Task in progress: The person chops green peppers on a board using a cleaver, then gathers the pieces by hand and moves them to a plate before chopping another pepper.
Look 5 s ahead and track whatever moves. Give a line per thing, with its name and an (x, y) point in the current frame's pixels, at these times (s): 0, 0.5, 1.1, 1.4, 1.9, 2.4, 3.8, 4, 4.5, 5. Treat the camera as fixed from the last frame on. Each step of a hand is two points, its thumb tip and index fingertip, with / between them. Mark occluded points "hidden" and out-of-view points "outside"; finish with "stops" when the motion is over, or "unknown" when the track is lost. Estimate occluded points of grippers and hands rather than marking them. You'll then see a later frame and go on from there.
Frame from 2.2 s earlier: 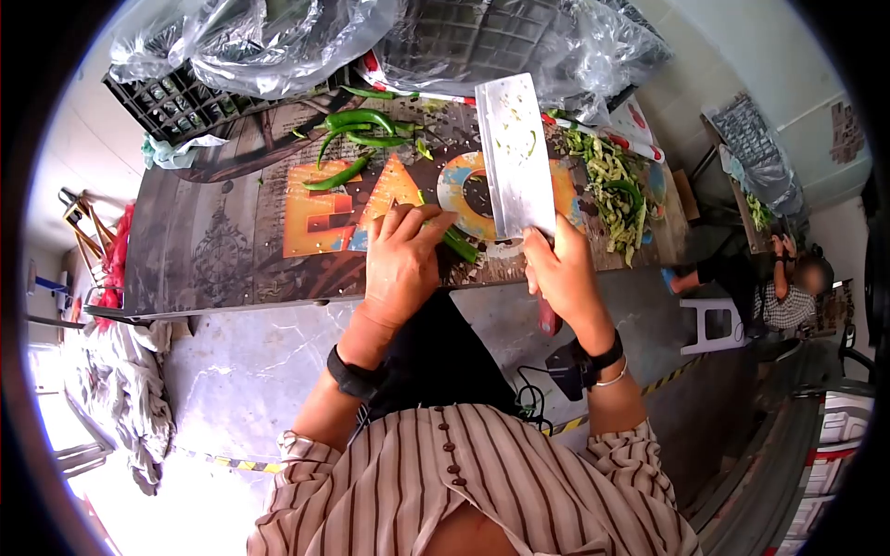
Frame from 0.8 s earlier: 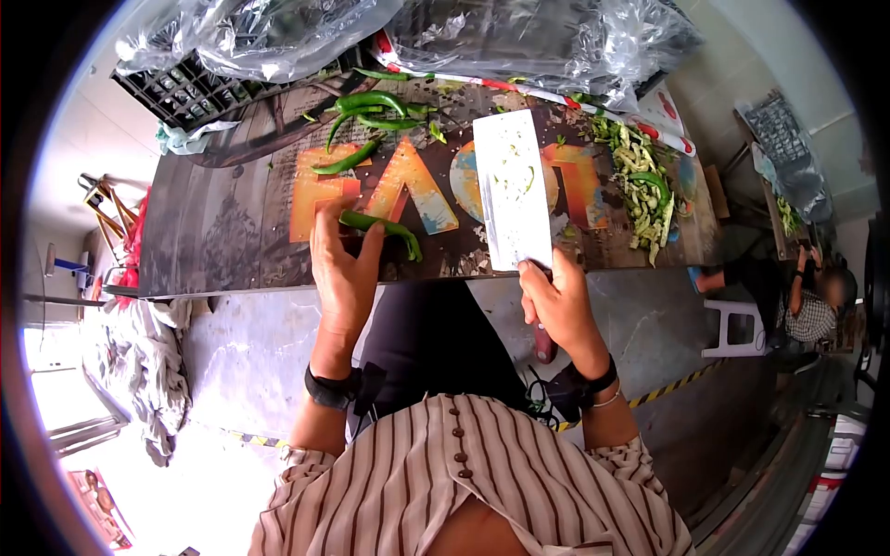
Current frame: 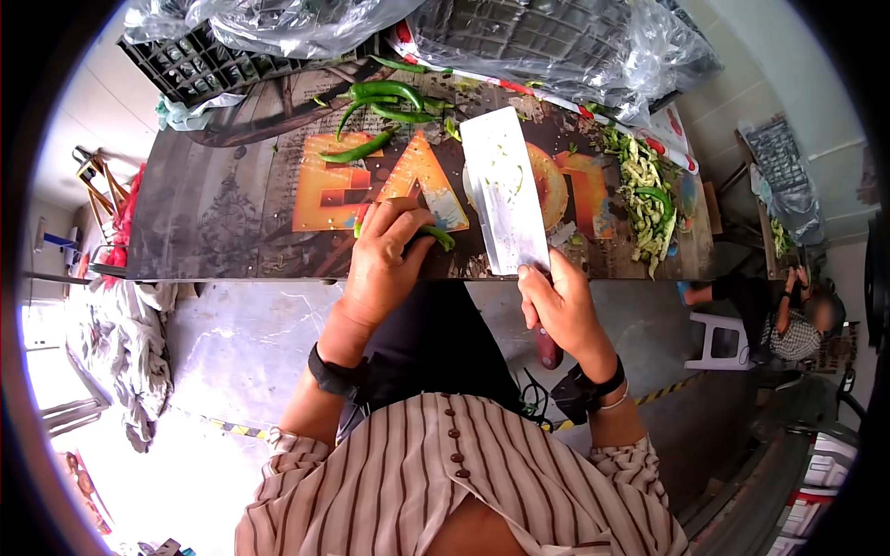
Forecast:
steel cleaver with dark red handle: (506, 202) (452, 202) (450, 203) (436, 209) (427, 202) (428, 188) (397, 180) (399, 176) (417, 175) (409, 212)
left hand: (425, 232)/(430, 216) (432, 241)/(431, 230) (432, 243)/(435, 233) (429, 242)/(431, 235) (428, 245)/(432, 238) (428, 244)/(429, 240) (425, 243)/(426, 240) (419, 246)/(424, 235) (406, 239)/(404, 229) (407, 236)/(404, 229)
right hand: (521, 266)/(526, 277) (494, 260)/(511, 258) (493, 263)/(510, 262) (482, 265)/(497, 257) (471, 252)/(491, 248) (473, 239)/(495, 237) (440, 229)/(461, 228) (441, 224)/(462, 224) (458, 223)/(480, 224) (465, 262)/(480, 252)

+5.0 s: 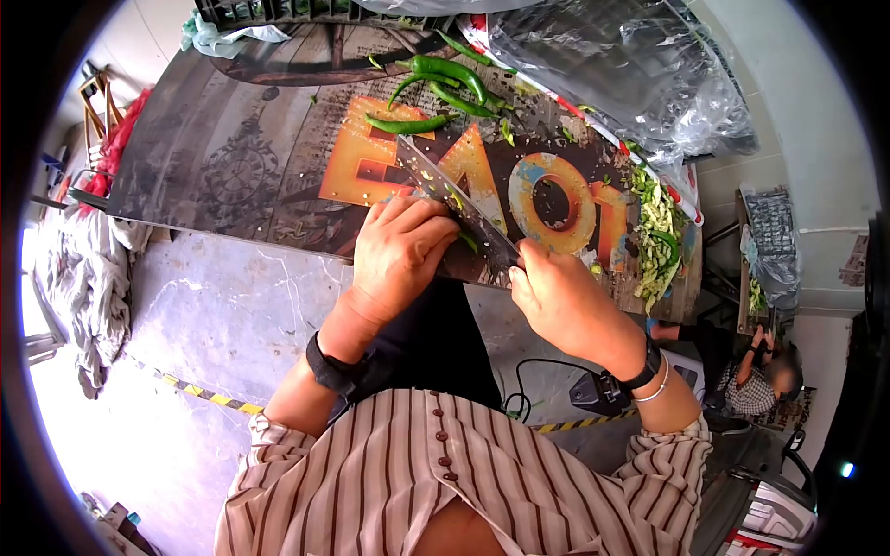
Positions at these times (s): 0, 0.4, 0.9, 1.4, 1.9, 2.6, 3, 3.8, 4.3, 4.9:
steel cleaver with dark red handle: (463, 208) (455, 169) (454, 206) (420, 180) (441, 195) (432, 174) (435, 201) (433, 195) (415, 137) (425, 192)
long green pepper: (464, 238) (460, 234) (456, 235) (455, 237) (451, 236) (449, 229) (451, 234) (446, 234) (448, 231) (440, 232)
left hand: (451, 232)/(451, 224) (444, 232)/(448, 224) (439, 233)/(443, 225) (438, 233)/(440, 223) (437, 233)/(443, 224) (422, 241)/(434, 228) (433, 235)/(435, 224) stops
right hand: (511, 274)/(527, 266) (493, 230)/(510, 231) (507, 270)/(522, 261) (475, 238)/(490, 231) (498, 256)/(511, 249) (490, 224)/(509, 225) (499, 252)/(514, 245) (492, 249)/(510, 246) (462, 190)/(482, 194) (484, 251)/(500, 244)

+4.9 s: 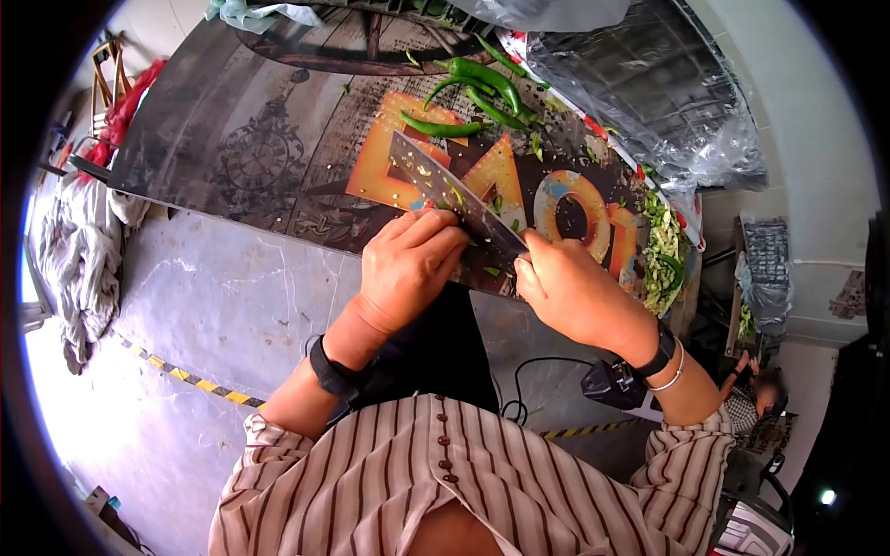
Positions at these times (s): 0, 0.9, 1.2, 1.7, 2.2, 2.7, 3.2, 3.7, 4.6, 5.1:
steel cleaver with dark red handle: (460, 200) (455, 205) (438, 177) (449, 193) (409, 162) (441, 195) (408, 162) (440, 192) (408, 169) (418, 180)
long green pepper: (470, 242) (467, 241) (466, 240) hidden hidden hidden hidden hidden (438, 244) (439, 244)
left hand: (458, 242)/(463, 234) (450, 242)/(456, 232) (452, 241)/(458, 231) (447, 242)/(452, 234) (447, 244)/(451, 234) (444, 244)/(448, 236) (442, 249)/(444, 241) (436, 251)/(441, 241) (420, 242)/(426, 232) (424, 242)/(425, 234)
right hand: (515, 265)/(529, 259) (511, 266)/(525, 260) (491, 242)/(507, 240) (506, 255)/(520, 254) (469, 228)/(486, 226) (504, 253)/(519, 255) (465, 225)/(481, 226) (493, 259)/(510, 261) (459, 224)/(475, 224) (472, 239)/(491, 242)

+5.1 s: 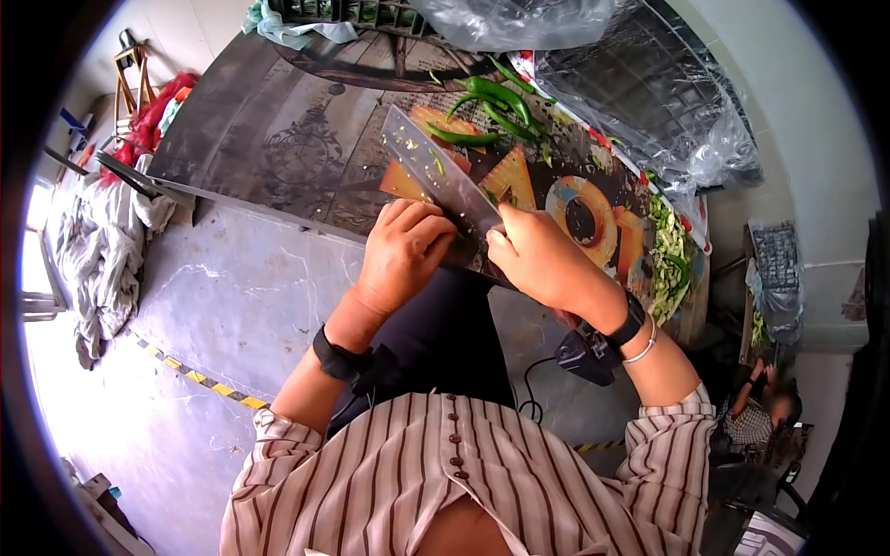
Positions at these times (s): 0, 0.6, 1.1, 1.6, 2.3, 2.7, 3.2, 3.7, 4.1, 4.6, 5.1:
steel cleaver with dark red handle: (444, 177) (442, 147) (592, 277) (541, 272) (687, 235) (519, 257) (617, 228) (602, 233) (646, 264) (613, 288) (592, 271)
long green pepper: (460, 236) (484, 227) (504, 220) (523, 233) (751, 83) hidden hidden hidden hidden hidden hidden
small pale green pepper scrap: (547, 154) (547, 154) (547, 154) (547, 154) (547, 154) (547, 154) (547, 154) (547, 154) (613, 125) (702, 93) hidden
left hand: (447, 234)/(449, 225) (447, 232)/(449, 226) (459, 224)/(473, 175) (504, 241)/(523, 204) (566, 177)/(547, 178) (428, 192)/(412, 212) (451, 188)/(439, 203) (528, 191)/(543, 171) (550, 160)/(557, 161) (674, 69)/(692, 43) (458, 147)/(462, 131)
right hand: (490, 227)/(506, 232) (479, 196)/(492, 200) (592, 316)/(591, 324) (538, 312)/(539, 326) (678, 270)/(670, 269) (526, 313)/(522, 320) (617, 260)/(614, 261) (602, 273)/(598, 278) (640, 295)/(636, 305) (613, 333)/(607, 341) (591, 319)/(588, 325)

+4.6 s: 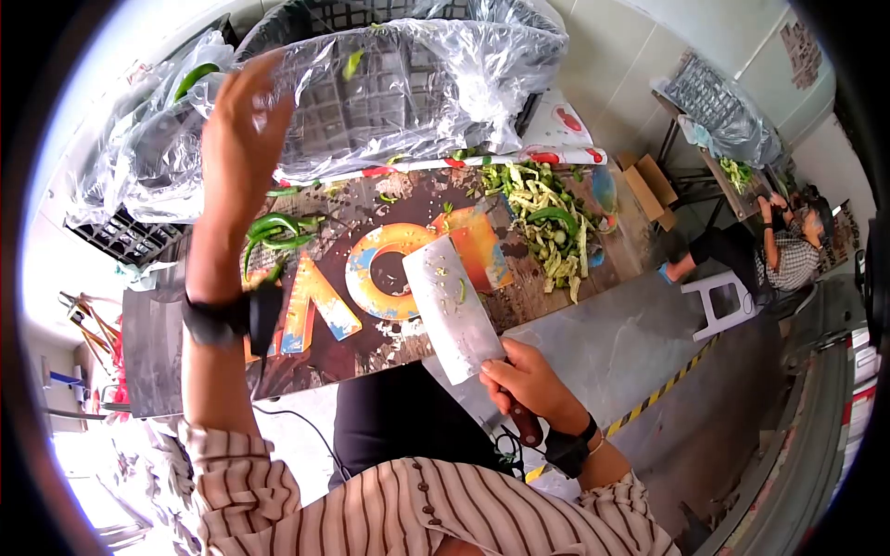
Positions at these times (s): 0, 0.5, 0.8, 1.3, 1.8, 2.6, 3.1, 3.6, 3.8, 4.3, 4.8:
steel cleaver with dark red handle: (455, 316) (413, 320) (409, 330) (418, 330) (424, 329) (424, 333) (424, 333) (424, 332) (425, 334) (412, 304) (343, 297)
thick curved green pepper: (275, 220) (275, 220) (275, 220) (275, 220) (275, 220) (279, 220) (281, 221) (293, 249) (310, 287) (327, 330) (332, 332)
left hand: (286, 96)/(278, 52) (244, 308)/(240, 295) (245, 251)/(245, 233) (334, 205)/(335, 192) (360, 191)/(364, 180) (258, 217)/(261, 198) (263, 229)/(273, 209) (289, 256)/(284, 239) (314, 291)/(306, 274) (327, 336)/(306, 336) (331, 342)/(322, 320)
right hand: (483, 361)/(487, 368) (441, 366)/(447, 370) (437, 373)/(443, 380) (443, 372)/(446, 374) (446, 371)/(445, 370) (447, 374)/(452, 380) (449, 373)/(451, 376) (448, 373)/(452, 377) (448, 375)/(451, 378) (439, 360)/(448, 365) (388, 353)/(366, 283)

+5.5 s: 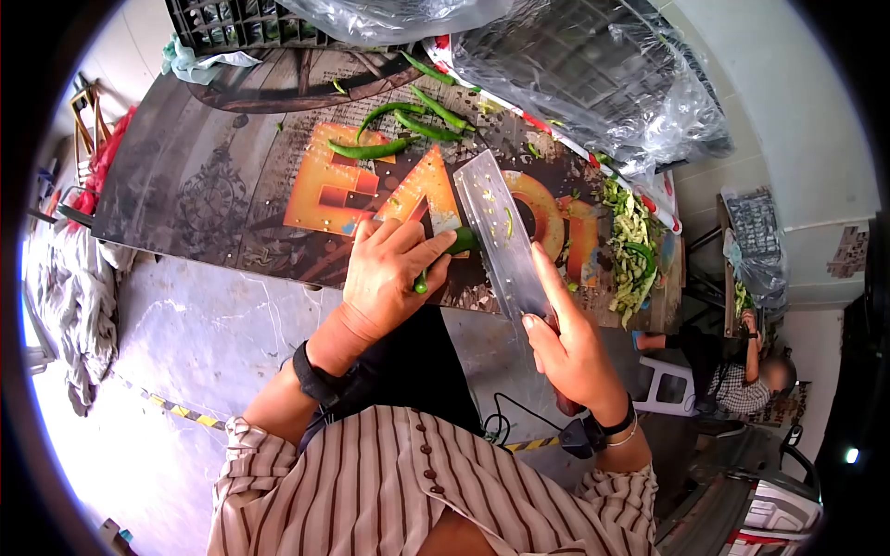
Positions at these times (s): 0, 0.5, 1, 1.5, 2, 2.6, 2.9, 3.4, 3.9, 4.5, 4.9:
steel cleaver with dark red handle: (502, 245) (503, 241) (504, 248) (504, 249) (526, 265) (547, 274) (606, 265) (527, 270) (506, 268) (569, 236) (545, 222)
thick curved green pepper: (444, 247) (443, 247) (446, 248) (444, 246) (450, 246) (442, 245) (452, 246) (451, 232) (454, 233) (476, 257) (477, 256)
left hand: (439, 257)/(449, 232) (438, 256)/(449, 231) (441, 259)/(451, 232) (441, 257)/(452, 232) (447, 255)/(458, 233) (447, 257)/(447, 226) (446, 252)/(447, 230) (442, 235)/(444, 211) (435, 239)/(456, 211) (467, 275)/(481, 252) (469, 272)/(477, 249)
right hand: (530, 324)/(538, 249) (533, 321)/(538, 246) (533, 328)/(542, 252) (529, 323)/(533, 244) (550, 333)/(556, 265) (558, 327)/(574, 268) (607, 310)/(631, 264) (544, 338)/(558, 272) (522, 338)/(519, 304) (557, 313)/(558, 310) (539, 300)/(540, 294)

